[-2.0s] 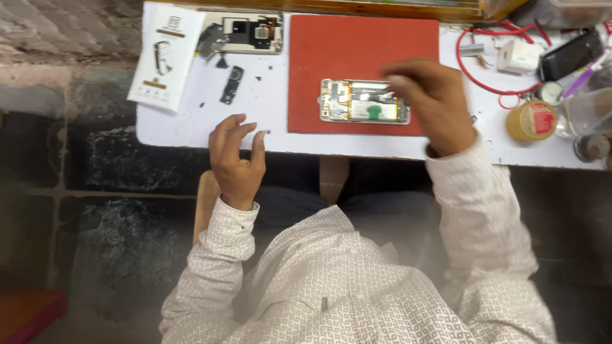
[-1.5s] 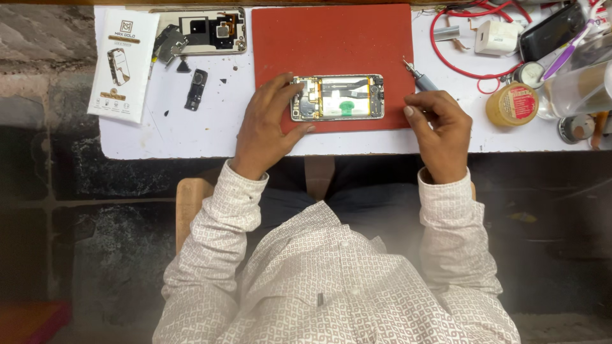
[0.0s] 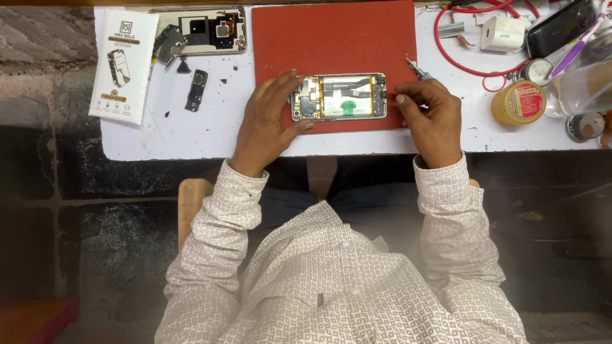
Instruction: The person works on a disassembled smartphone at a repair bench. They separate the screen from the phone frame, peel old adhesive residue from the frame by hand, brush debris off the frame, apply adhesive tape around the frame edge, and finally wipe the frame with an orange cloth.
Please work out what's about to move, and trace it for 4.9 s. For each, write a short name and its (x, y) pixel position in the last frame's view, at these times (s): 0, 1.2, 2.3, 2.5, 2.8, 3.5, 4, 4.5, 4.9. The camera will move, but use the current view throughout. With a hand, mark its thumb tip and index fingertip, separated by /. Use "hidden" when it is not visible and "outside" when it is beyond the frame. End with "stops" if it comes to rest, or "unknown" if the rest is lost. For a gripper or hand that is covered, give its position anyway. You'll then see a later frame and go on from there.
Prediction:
white smartphone frame with battery: (338, 97) (325, 101) (324, 102) (327, 102) (325, 104) stops
left hand: (314, 127)/(300, 79) (316, 125)/(311, 100) (316, 123)/(311, 104) (317, 123)/(312, 104) (318, 124)/(312, 103) (318, 123)/(313, 102) (318, 122)/(314, 100) (319, 122)/(314, 102) (317, 123)/(312, 106)
right hand: (399, 100)/(397, 92) (332, 100)/(329, 96) (325, 93)/(323, 96) (325, 95)/(326, 97) (336, 75)/(333, 76) (326, 88)/(311, 84) (334, 82)/(308, 89) (331, 87)/(314, 87) (334, 85)/(314, 92)

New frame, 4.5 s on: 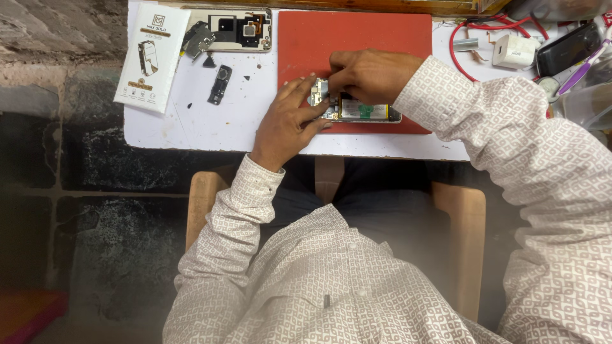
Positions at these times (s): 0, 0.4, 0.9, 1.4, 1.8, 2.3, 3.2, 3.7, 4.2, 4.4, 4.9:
white smartphone frame with battery: (354, 103) (353, 104) (354, 104) (354, 103) (354, 104) (355, 102) (356, 99) (367, 76) (377, 63) (380, 67) (386, 68)
left hand: (332, 126)/(328, 106) (330, 126)/(326, 110) (331, 125)/(330, 103) (331, 126)/(328, 106) (330, 126)/(329, 106) (331, 124)/(330, 102) (328, 126)/(326, 76) (336, 96)/(303, 43) (374, 65)/(373, 54) (373, 71)/(375, 58) (378, 73)/(382, 58)
right hand: (346, 93)/(330, 92) (349, 91)/(328, 97) (352, 88)/(326, 95) (355, 93)/(333, 93) (350, 90)/(328, 98) (349, 86)/(322, 91) (364, 129)/(362, 72) (393, 77)/(383, 69) (392, 83)/(392, 68) (411, 69)/(411, 51) (412, 58)/(404, 52)

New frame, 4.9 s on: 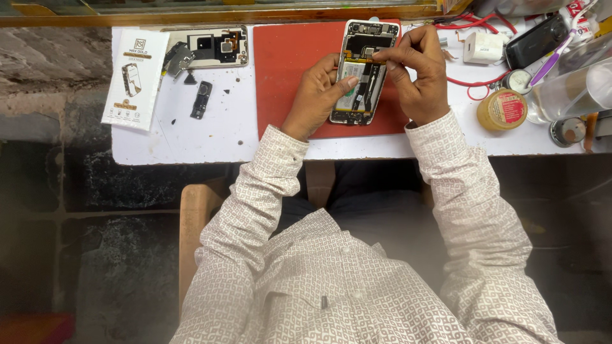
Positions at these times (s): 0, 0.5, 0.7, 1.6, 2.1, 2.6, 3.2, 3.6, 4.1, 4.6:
white smartphone frame with battery: (363, 73) (365, 72) (366, 73) (364, 73) (364, 73) (365, 73) (364, 73) (352, 68) (341, 66) (338, 69)
left hand: (355, 78)/(359, 63) (357, 80)/(360, 64) (357, 79)/(360, 62) (357, 81)/(359, 64) (356, 80)/(359, 66) (356, 81)/(358, 67) (356, 80)/(359, 66) (348, 75)/(348, 62) (338, 70)/(332, 60) (338, 71)/(330, 61)
right hand: (386, 61)/(378, 56) (388, 54)/(382, 55) (387, 53)/(381, 53) (383, 61)/(376, 57) (383, 63)/(376, 58) (385, 62)/(378, 57) (386, 54)/(377, 56) (396, 82)/(396, 73) (359, 119)/(372, 95) (359, 120)/(361, 109)

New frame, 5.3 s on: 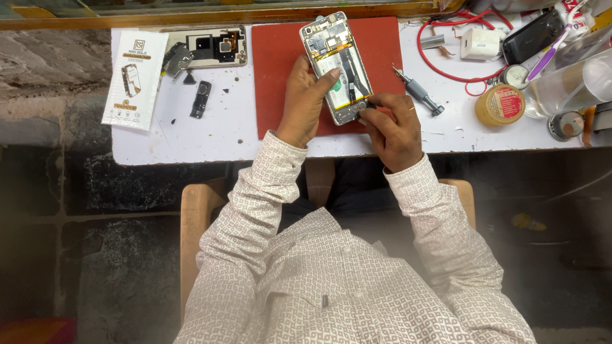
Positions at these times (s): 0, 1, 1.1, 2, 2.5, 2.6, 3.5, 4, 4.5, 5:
white smartphone frame with battery: (338, 69) (346, 59) (347, 59) (341, 68) (349, 72) (355, 71) (376, 66) (371, 62) (367, 61) (365, 59)
left hand: (336, 70)/(328, 59) (313, 53)/(347, 49) (311, 53)/(344, 37) (315, 58)/(334, 24) (344, 69)/(345, 25) (363, 75)/(344, 23) (396, 91)/(353, 39) (383, 81)/(348, 40) (385, 85)/(345, 41) (388, 85)/(342, 44)
right hand: (360, 117)/(365, 111) (336, 111)/(377, 57) (335, 112)/(377, 58) (335, 111)/(383, 53) (346, 114)/(378, 49) (351, 114)/(380, 47) (370, 68)/(381, 66) (364, 71)/(373, 68) stops

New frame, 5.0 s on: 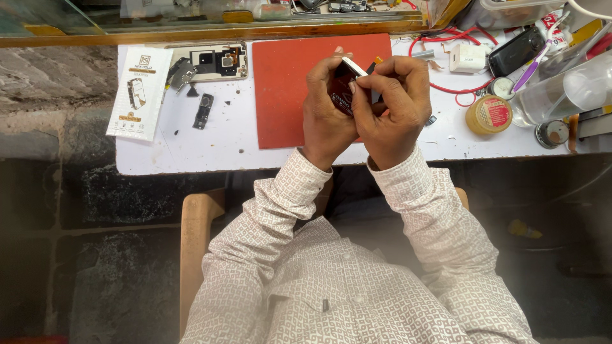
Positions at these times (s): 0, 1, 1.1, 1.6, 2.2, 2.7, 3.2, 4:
white smartphone frame with battery: (360, 73) (355, 80) (357, 79) (342, 82) (343, 84) (360, 89) (386, 76) (396, 64)
blue-backed phone screen with ribbon cable: (341, 90) (340, 89) (344, 90) (334, 87) (335, 86) (324, 95) (306, 92) (268, 85)
left hand: (381, 97)/(337, 59) (377, 101)/(336, 64) (378, 103)/(336, 60) (358, 115)/(325, 60) (350, 122)/(324, 59) (333, 125)/(316, 46) (310, 118)/(290, 41) (253, 96)/(238, 28)
right hand: (355, 83)/(365, 81) (349, 91)/(359, 86) (356, 94)/(367, 75) (351, 135)/(367, 53) (338, 135)/(338, 60) (351, 134)/(354, 67) (367, 121)/(384, 53) (382, 99)/(392, 47)

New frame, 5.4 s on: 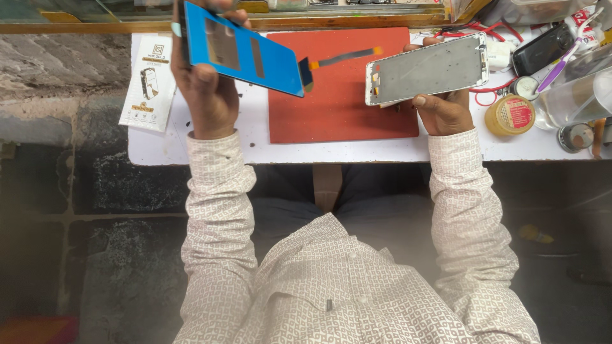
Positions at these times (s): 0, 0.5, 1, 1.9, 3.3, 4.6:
white smartphone frame with battery: (427, 71) (410, 68) (399, 67) (354, 59) (343, 92) (343, 92)
blue-backed phone screen with ribbon cable: (243, 52) (146, 77) (173, 76) (181, 80) (215, 65) (265, 41)
white screen protector packet: (150, 83) (150, 83) (150, 83) (150, 83) (150, 83) (192, 39)
left hand: (207, 75)/(204, 4) (86, 30)/(131, 29) (155, 21)/(153, 48) (198, 57)/(137, 33) (198, 31)/(199, 32) (227, 53)/(170, 40)
right hand: (414, 101)/(435, 40) (390, 104)/(413, 42) (381, 105)/(404, 40) (335, 101)/(357, 39) (244, 72)/(238, 63) (268, 51)/(278, 47)

